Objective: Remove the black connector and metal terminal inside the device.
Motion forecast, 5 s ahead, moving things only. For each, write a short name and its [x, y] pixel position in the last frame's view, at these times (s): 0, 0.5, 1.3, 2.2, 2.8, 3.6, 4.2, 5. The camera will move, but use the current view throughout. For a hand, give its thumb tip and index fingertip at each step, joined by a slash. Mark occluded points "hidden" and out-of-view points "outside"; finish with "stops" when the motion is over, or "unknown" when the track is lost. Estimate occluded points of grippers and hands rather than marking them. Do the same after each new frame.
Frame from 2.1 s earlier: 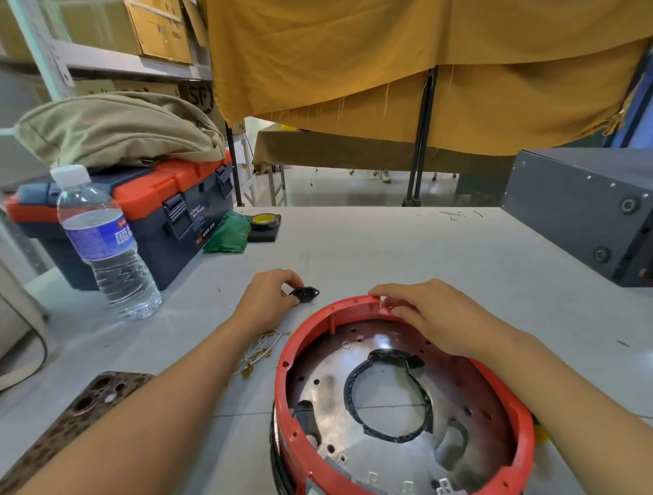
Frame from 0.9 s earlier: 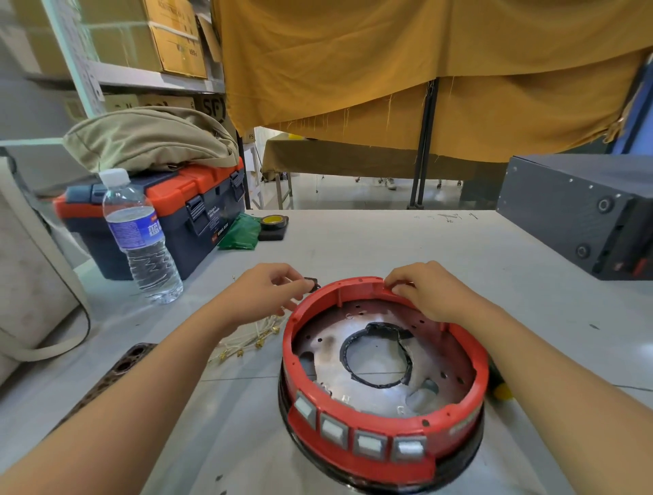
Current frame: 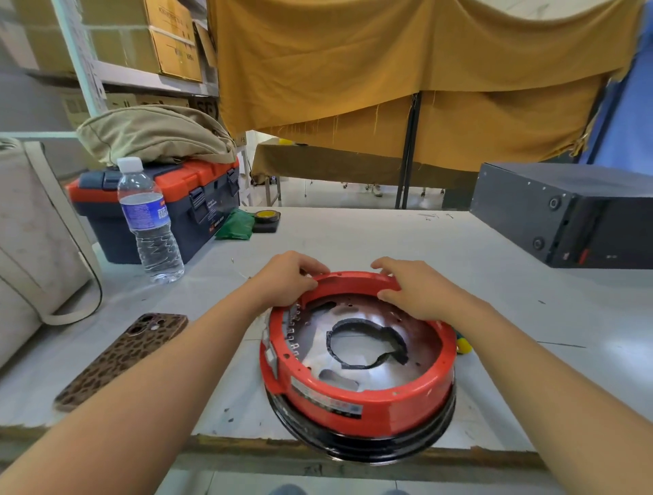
round red appliance housing: [359, 362] [361, 365] [360, 367] [363, 355] [369, 357] stops
gray switch with metal terminals: hidden hidden [340, 287] [370, 280] stops
gray switch with metal terminals: hidden hidden [325, 291] [356, 284] [352, 285] hidden hidden hidden
gray switch with metal terminals: [271, 359] [269, 352] hidden hidden [322, 295] hidden hidden hidden
left hand: [312, 281]/[329, 270] [302, 304]/[307, 286] [322, 276]/[340, 268] [368, 273]/[369, 268] [367, 274]/[365, 269] stops
right hand: [376, 289]/[369, 261] [354, 287]/[338, 277] [360, 284]/[353, 268] [377, 272]/[374, 263] [366, 275]/[368, 270] [366, 278]/[378, 269] stops

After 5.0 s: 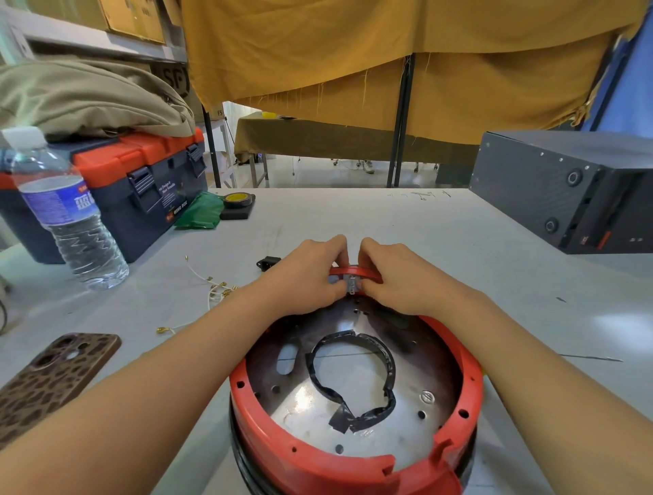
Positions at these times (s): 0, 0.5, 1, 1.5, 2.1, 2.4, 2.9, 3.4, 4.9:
gray switch with metal terminals: [353, 284] [351, 283] [351, 283] [353, 283] [351, 275] [348, 262] [328, 246] [286, 241] hidden
left hand: [350, 280]/[345, 265] [348, 284]/[343, 265] [349, 283]/[342, 263] [347, 277]/[344, 261] [347, 260]/[351, 249] [347, 254]/[350, 258] [337, 253]/[332, 229] [288, 243]/[295, 225] [315, 248]/[317, 251]
right hand: [353, 281]/[365, 268] [354, 282]/[360, 273] [352, 283]/[360, 275] [356, 275]/[369, 276] [352, 280]/[361, 274] [356, 277]/[358, 272] [343, 265]/[342, 272] [346, 265]/[347, 280] [346, 264]/[335, 264]

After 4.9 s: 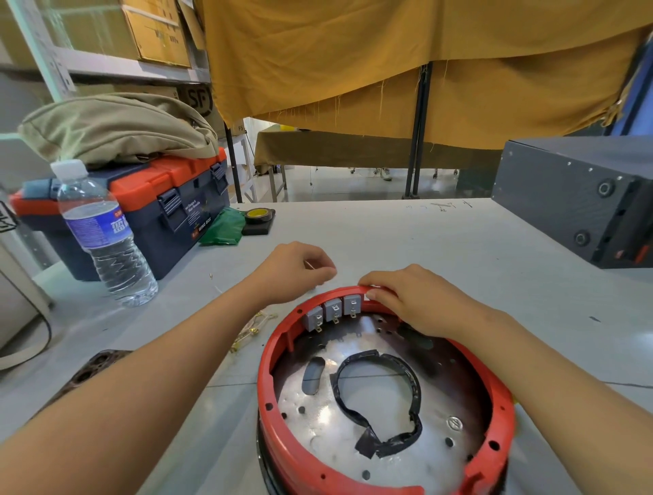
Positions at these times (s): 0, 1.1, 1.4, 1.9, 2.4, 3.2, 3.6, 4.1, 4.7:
round red appliance housing: [384, 403] [371, 394] stops
gray switch with metal terminals: [352, 304] [366, 299] stops
gray switch with metal terminals: [333, 309] hidden hidden hidden hidden [352, 294] [351, 293] hidden hidden
left hand: [335, 268]/[336, 270] [362, 283]/[365, 277] [360, 284]/[361, 273] [363, 288]/[357, 277] [361, 285]/[357, 278] [365, 295]/[358, 276] [366, 295]/[358, 275] [364, 295]/[358, 277] [365, 292]/[367, 266]
right hand: [366, 284]/[354, 284] [368, 282]/[378, 289] [374, 287]/[379, 283] [373, 289]/[382, 283] [373, 285]/[382, 284] [372, 295]/[380, 286] [370, 296]/[380, 288] [369, 297]/[380, 287] [372, 290]/[379, 285]

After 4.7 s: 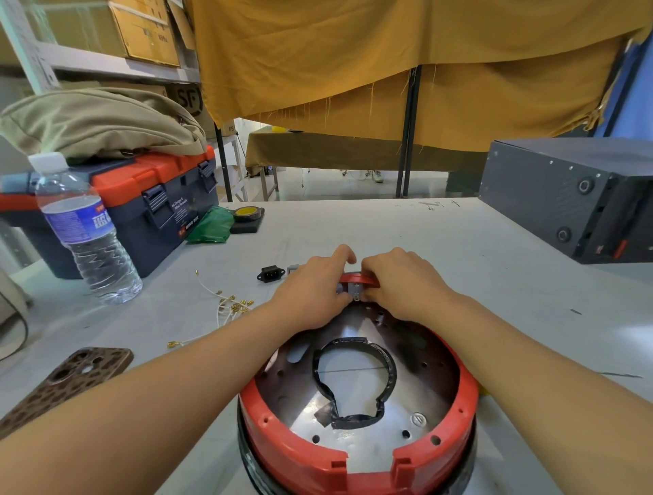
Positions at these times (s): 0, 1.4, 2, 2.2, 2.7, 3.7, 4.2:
round red appliance housing: [357, 386] [357, 386] [359, 385] [359, 386] [360, 387] [343, 388] [350, 386]
gray switch with metal terminals: [355, 291] [330, 257] [304, 257] [311, 270] [309, 273] hidden hidden
gray switch with metal terminals: hidden [334, 294] [334, 294] [334, 294] [334, 293] [349, 294] [349, 292]
gray switch with metal terminals: hidden [315, 299] [314, 299] [315, 298] [315, 298] [329, 298] hidden
left hand: [351, 286]/[353, 261] [338, 260]/[332, 243] [302, 267]/[310, 247] [309, 275]/[314, 258] [309, 274]/[313, 251] [340, 281]/[349, 276] [351, 283]/[347, 276]
right hand: [358, 284]/[366, 279] [346, 279]/[338, 249] [350, 269]/[352, 288] [350, 269]/[352, 288] [344, 272]/[341, 283] [362, 275]/[360, 276] [352, 282]/[354, 275]

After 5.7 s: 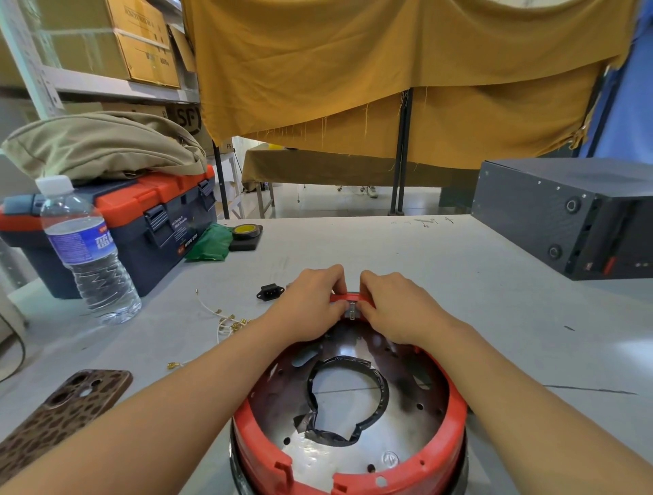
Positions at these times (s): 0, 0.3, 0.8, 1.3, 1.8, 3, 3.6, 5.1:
gray switch with metal terminals: [352, 310] [353, 311] [352, 309] [352, 310] [353, 309] [343, 283] [307, 258] hidden
left hand: [347, 299]/[342, 294] [345, 301]/[341, 293] [351, 309]/[341, 291] [349, 309]/[341, 291] [350, 307]/[342, 291] [341, 274]/[338, 272] [307, 260]/[310, 241] [332, 297]/[335, 292]
right hand: [356, 297]/[367, 295] [357, 296]/[367, 295] [356, 309]/[367, 296] [355, 309]/[365, 303] [355, 309]/[365, 303] [353, 298]/[336, 288] [347, 290]/[346, 306] [353, 290]/[349, 295]

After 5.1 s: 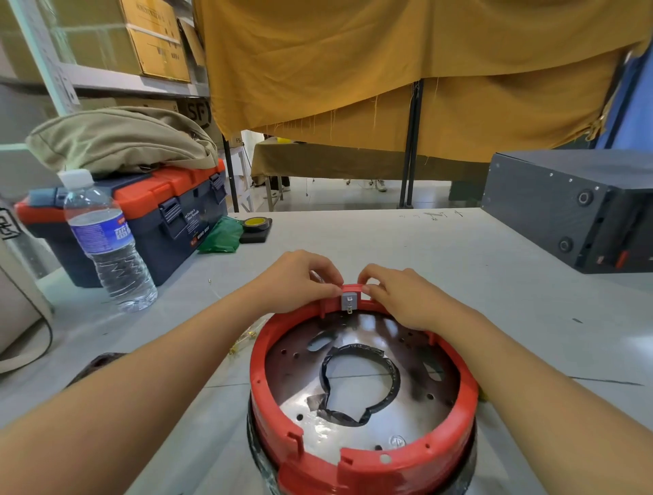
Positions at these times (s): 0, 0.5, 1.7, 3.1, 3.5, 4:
gray switch with metal terminals: [349, 301] [364, 304] [366, 302] stops
left hand: [341, 287]/[343, 283] [360, 294]/[358, 288] [363, 291]/[355, 283] [362, 301]/[357, 283] stops
right hand: [360, 280]/[356, 286] [365, 289]/[365, 286] [367, 293]/[379, 287] [370, 302]/[380, 290] [369, 301]/[378, 295] [371, 300]/[380, 296]

